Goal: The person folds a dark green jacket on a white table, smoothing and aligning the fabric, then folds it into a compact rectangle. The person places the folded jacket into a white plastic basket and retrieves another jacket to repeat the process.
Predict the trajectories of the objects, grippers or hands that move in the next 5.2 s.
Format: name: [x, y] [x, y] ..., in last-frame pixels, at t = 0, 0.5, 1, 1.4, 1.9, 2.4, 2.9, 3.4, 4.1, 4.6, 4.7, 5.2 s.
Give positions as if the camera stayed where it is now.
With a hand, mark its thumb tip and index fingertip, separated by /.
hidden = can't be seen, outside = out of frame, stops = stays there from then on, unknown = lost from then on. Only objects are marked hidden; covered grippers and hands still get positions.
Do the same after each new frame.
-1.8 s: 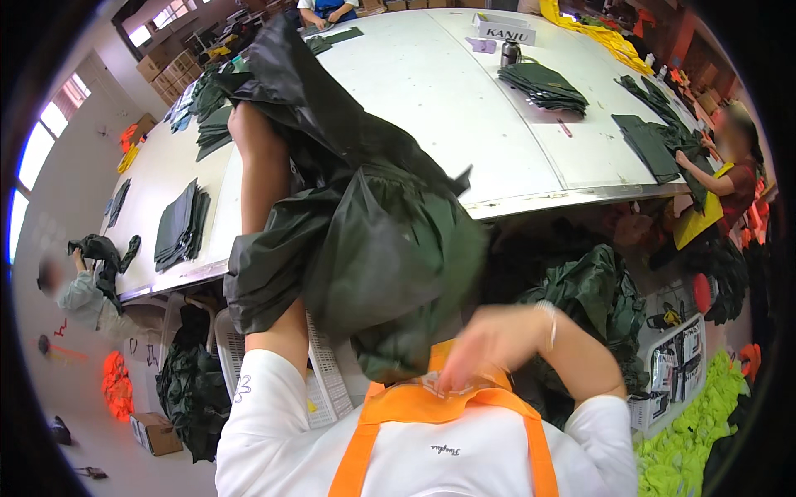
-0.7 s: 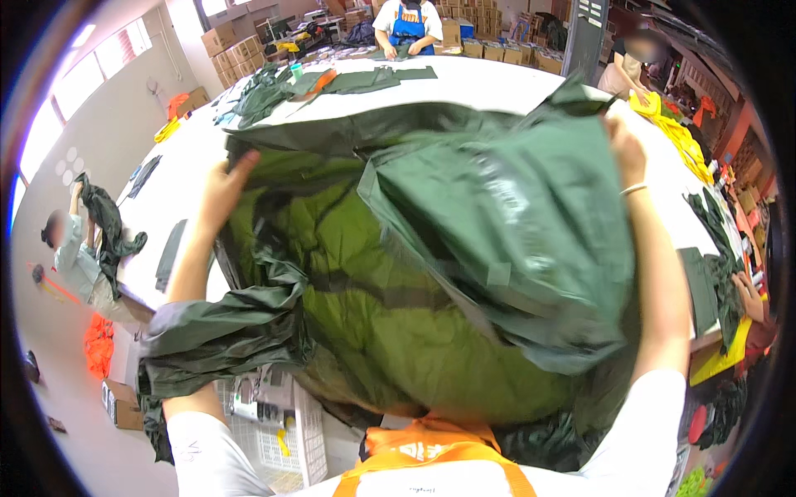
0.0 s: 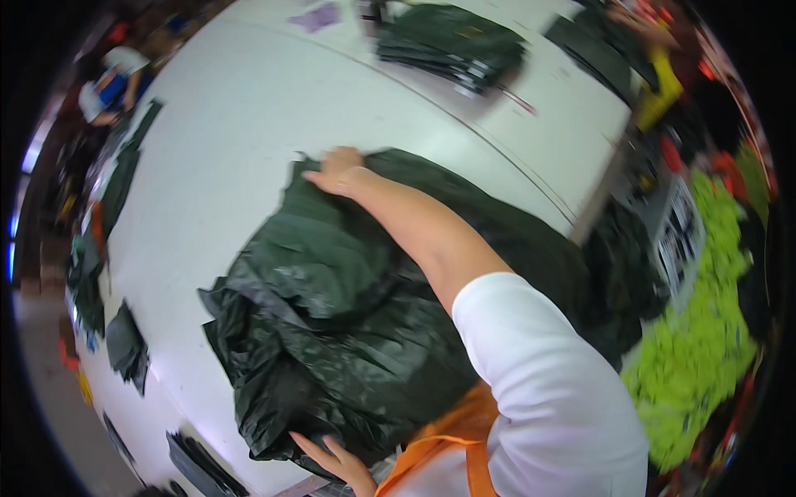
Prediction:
dark green hooded jacket: [367, 317] [403, 296] [452, 279] [461, 289] [460, 312] [461, 285] [449, 286] [403, 279] [439, 311] [448, 288] stops
white basket heaped with green jackets: [622, 273] [622, 273] [622, 273] [622, 273] [622, 273] [578, 278] [581, 271] [581, 271] [561, 345] [587, 344] [582, 343] [594, 329]
left hand: [334, 435]/[301, 428] [497, 351]/[499, 320] [528, 292]/[519, 242] [531, 287]/[519, 241] [525, 280]/[523, 244] [519, 296]/[484, 245] [519, 291]/[505, 248] [517, 280]/[508, 241] [473, 259]/[467, 225] [548, 290]/[550, 278] [551, 278]/[542, 267] [546, 287]/[542, 285]
right hand: [309, 178]/[328, 163] [529, 330]/[522, 335] [493, 260]/[494, 249] [527, 355]/[540, 352] [558, 293]/[560, 293] [584, 272]/[584, 270] [576, 309]/[574, 304] [504, 298]/[504, 294] [560, 447]/[566, 449] [528, 414]/[529, 414] [529, 415]/[530, 415] [552, 421]/[553, 422]

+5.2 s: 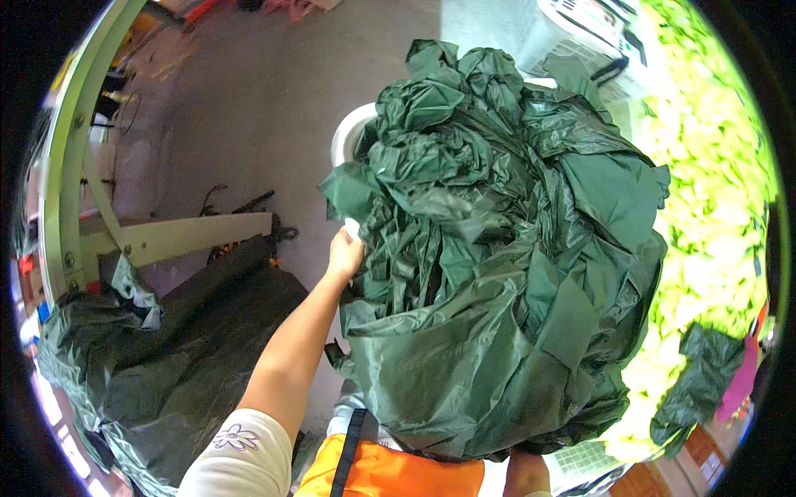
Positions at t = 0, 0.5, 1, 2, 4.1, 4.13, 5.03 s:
dark green hooded jacket: [168, 367] [168, 367] [168, 367] [168, 367] [140, 446] [140, 449] [148, 426]
white basket heaped with green jackets: [491, 255] [480, 208] [465, 178] [502, 150] stops
left hand: [360, 233]/[358, 231] [340, 286]/[339, 282] [380, 270]/[381, 271] [195, 495]/[172, 496] [116, 484]/[115, 473] [119, 485]/[118, 474] [119, 486]/[107, 473]
right hand: [526, 403]/[534, 397] [611, 291]/[615, 283] [629, 245]/[633, 240] [509, 448]/[502, 425] unknown

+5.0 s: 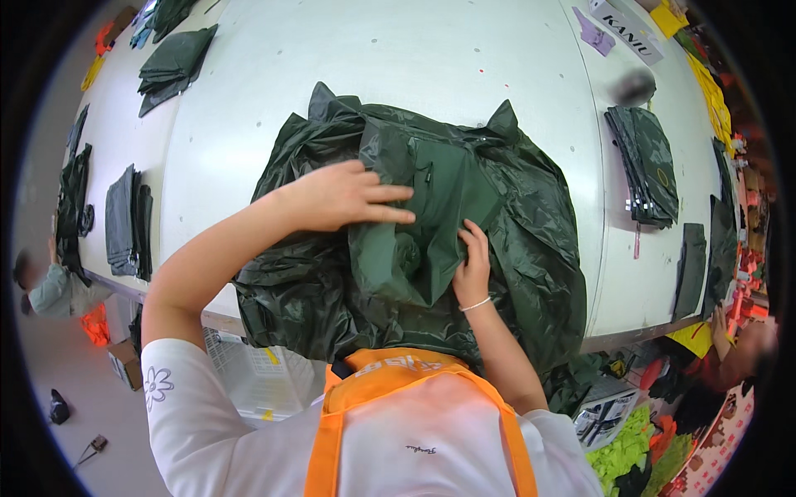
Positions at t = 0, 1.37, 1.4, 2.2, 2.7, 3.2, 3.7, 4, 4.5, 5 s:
dark green hooded jacket: [417, 236] [397, 232] [398, 230] [466, 232] [445, 226] [439, 225] [456, 214] [471, 229] [442, 240] [449, 241]
pink thread snips: [637, 242] [637, 242] [637, 242] [639, 245] [621, 239] [533, 145] [564, 152] [590, 224] [598, 241] [598, 241]
left hand: [360, 211]/[398, 212] [413, 270]/[414, 254] [409, 262]/[410, 243] [494, 155]/[494, 139] [507, 149]/[499, 144] [518, 146]/[513, 144] [501, 143]/[496, 119] [310, 209]/[296, 177] [325, 331]/[317, 303] [293, 293]/[288, 272]
right hand: [465, 256]/[461, 230] [503, 159]/[513, 155] [492, 160]/[501, 154] [635, 249]/[638, 246] [615, 240]/[622, 235] [530, 153]/[537, 146] [558, 155]/[564, 152] [588, 226]/[595, 222] [438, 331]/[443, 299] [421, 289]/[427, 261]

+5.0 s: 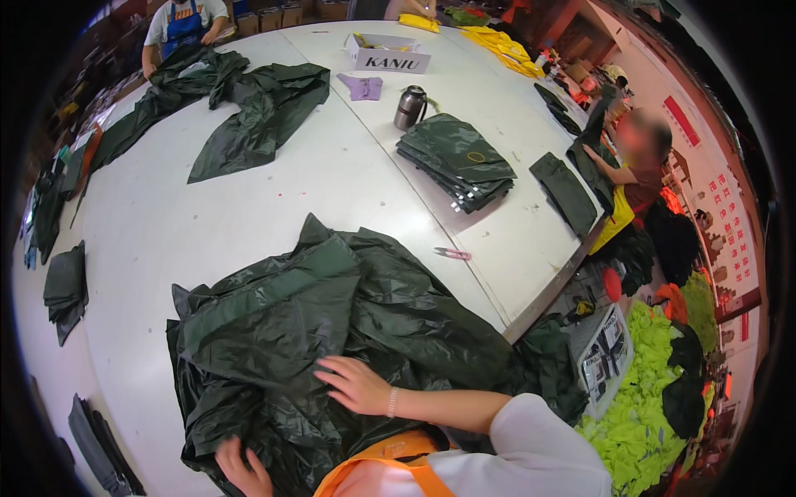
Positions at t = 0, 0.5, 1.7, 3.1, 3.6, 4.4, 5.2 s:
dark green hooded jacket: [323, 348] [321, 353] [276, 367] [298, 368] [299, 369] [295, 371] [295, 360]
left hand: [247, 452]/[233, 439] [225, 376]/[206, 396] [225, 333]/[212, 321] [297, 369]/[289, 353] [284, 345]/[278, 347] [269, 323]/[264, 316] [256, 293]/[254, 286]
right hand: [333, 395]/[319, 372] [304, 402]/[282, 372] [305, 319]/[285, 299] [291, 312]/[295, 308] [289, 345]/[292, 339] [280, 321]/[280, 316] [279, 309]/[271, 299]

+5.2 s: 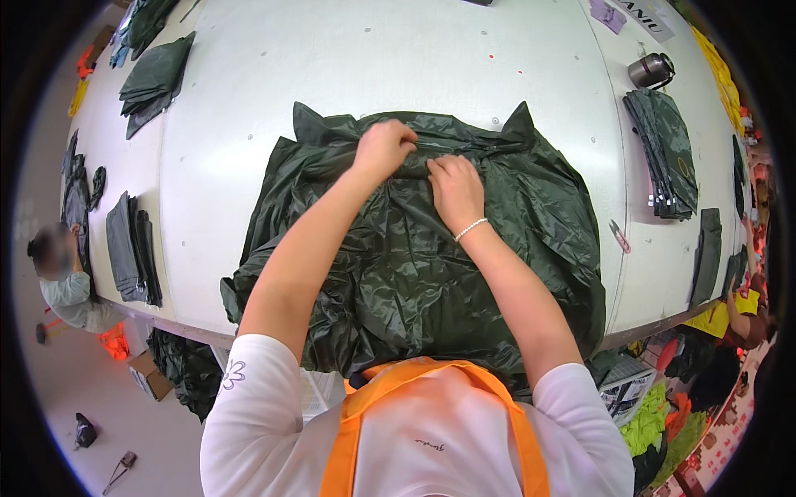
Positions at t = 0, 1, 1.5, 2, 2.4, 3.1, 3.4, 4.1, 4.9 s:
left hand: [410, 146]/[412, 137] [374, 106]/[379, 106] [428, 152]/[431, 131] [457, 164]/[469, 129] [469, 170]/[468, 139] [473, 167]/[480, 146] [471, 171]/[473, 144] [501, 148]/[485, 153] [475, 127]/[467, 131]
right hand: [432, 179]/[430, 163] [437, 128]/[440, 128] [442, 128]/[447, 127] [504, 142]/[502, 128] [492, 143]/[495, 138] [494, 150]/[494, 142] [493, 152]/[495, 144] [503, 147]/[504, 134] [503, 137]/[504, 130]

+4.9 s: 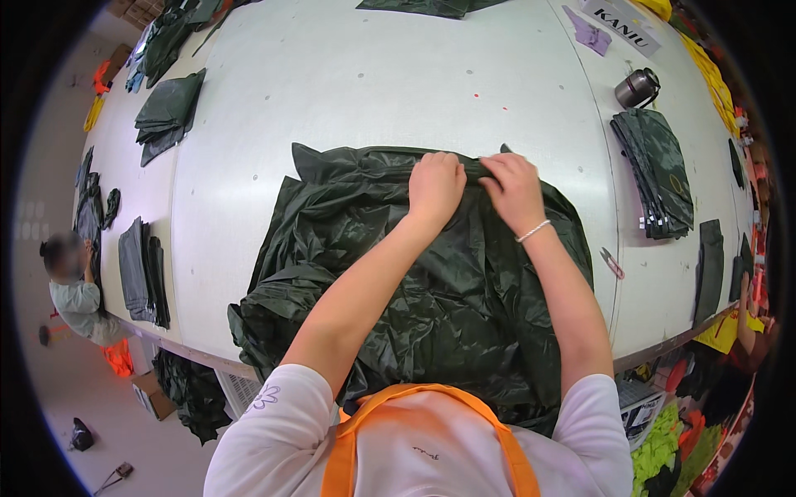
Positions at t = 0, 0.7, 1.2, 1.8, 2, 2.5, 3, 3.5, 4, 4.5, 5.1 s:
dark green hooded jacket: [417, 273] [421, 280] [418, 282] [429, 288] [412, 322] [396, 388] [398, 402] [397, 407] [382, 389] [385, 391] [368, 413]
pink thread snips: [612, 263] [612, 263] [612, 263] [626, 243] [539, 228] [421, 370] [422, 423] [416, 427] [466, 369] [475, 315] [320, 408]
left hand: [461, 167]/[453, 171] [395, 169]/[389, 172] [364, 159]/[339, 138] [343, 168]/[357, 169] [341, 214]/[361, 207] [346, 291]/[374, 270] [350, 311]/[380, 289] [350, 317]/[379, 296] [352, 325]/[341, 299] [333, 320]/[339, 300] [342, 338]/[346, 321]
right hand: [487, 175]/[488, 168] [489, 188]/[494, 188] [526, 194]/[527, 187] [620, 249]/[626, 245] [539, 222]/[542, 209] [441, 319]/[458, 302] [453, 348]/[468, 339] [449, 355]/[462, 345] [447, 293]/[456, 289] [453, 255]/[460, 251] [358, 354]/[362, 346]

